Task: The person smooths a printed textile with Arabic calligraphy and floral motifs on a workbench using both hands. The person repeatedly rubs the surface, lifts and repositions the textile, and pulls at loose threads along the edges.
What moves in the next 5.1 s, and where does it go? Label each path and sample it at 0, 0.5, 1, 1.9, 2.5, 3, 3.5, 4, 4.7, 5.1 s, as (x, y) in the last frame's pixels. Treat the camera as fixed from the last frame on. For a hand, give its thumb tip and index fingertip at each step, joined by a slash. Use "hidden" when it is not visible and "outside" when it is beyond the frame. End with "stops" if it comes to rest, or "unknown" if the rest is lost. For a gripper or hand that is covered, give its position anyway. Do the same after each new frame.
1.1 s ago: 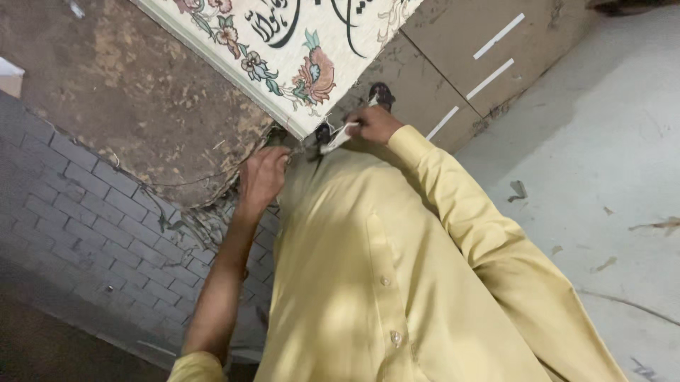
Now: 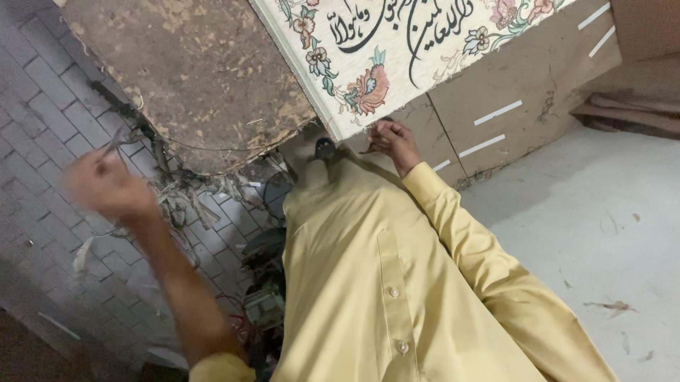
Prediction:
left hand: (105, 166)/(98, 159) (290, 73)/(263, 24) (368, 162)/(374, 105) (398, 103)/(387, 40) (432, 131)/(441, 70) (459, 108)/(489, 54) (563, 47)/outside (555, 42)/outside (650, 5)/outside (494, 34)/outside
right hand: (377, 130)/(374, 130) (408, 118)/(381, 119) (422, 123)/(376, 120) (466, 106)/(411, 93) (501, 83)/(438, 65) (532, 68)/(467, 47) (582, 53)/(508, 31) (623, 23)/outside (647, 16)/outside (463, 71)/(449, 67)

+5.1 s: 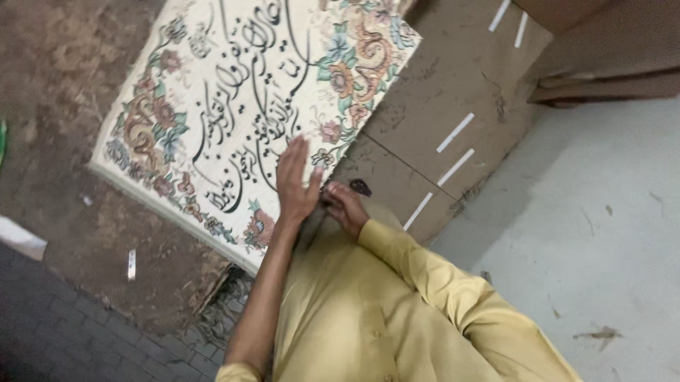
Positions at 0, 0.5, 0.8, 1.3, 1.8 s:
floral calligraphy textile panel: (255, 104) (273, 101) (284, 99) (215, 105) (225, 99)
left hand: (319, 166)/(307, 139) (152, 231)/(171, 214) (182, 242)/(175, 219) (293, 231)/(284, 220) (323, 242)/(319, 230)
right hand: (333, 180)/(326, 176) (301, 210)/(303, 179) (351, 218)/(347, 175) (315, 91)/(306, 72) (364, 110)/(362, 102)

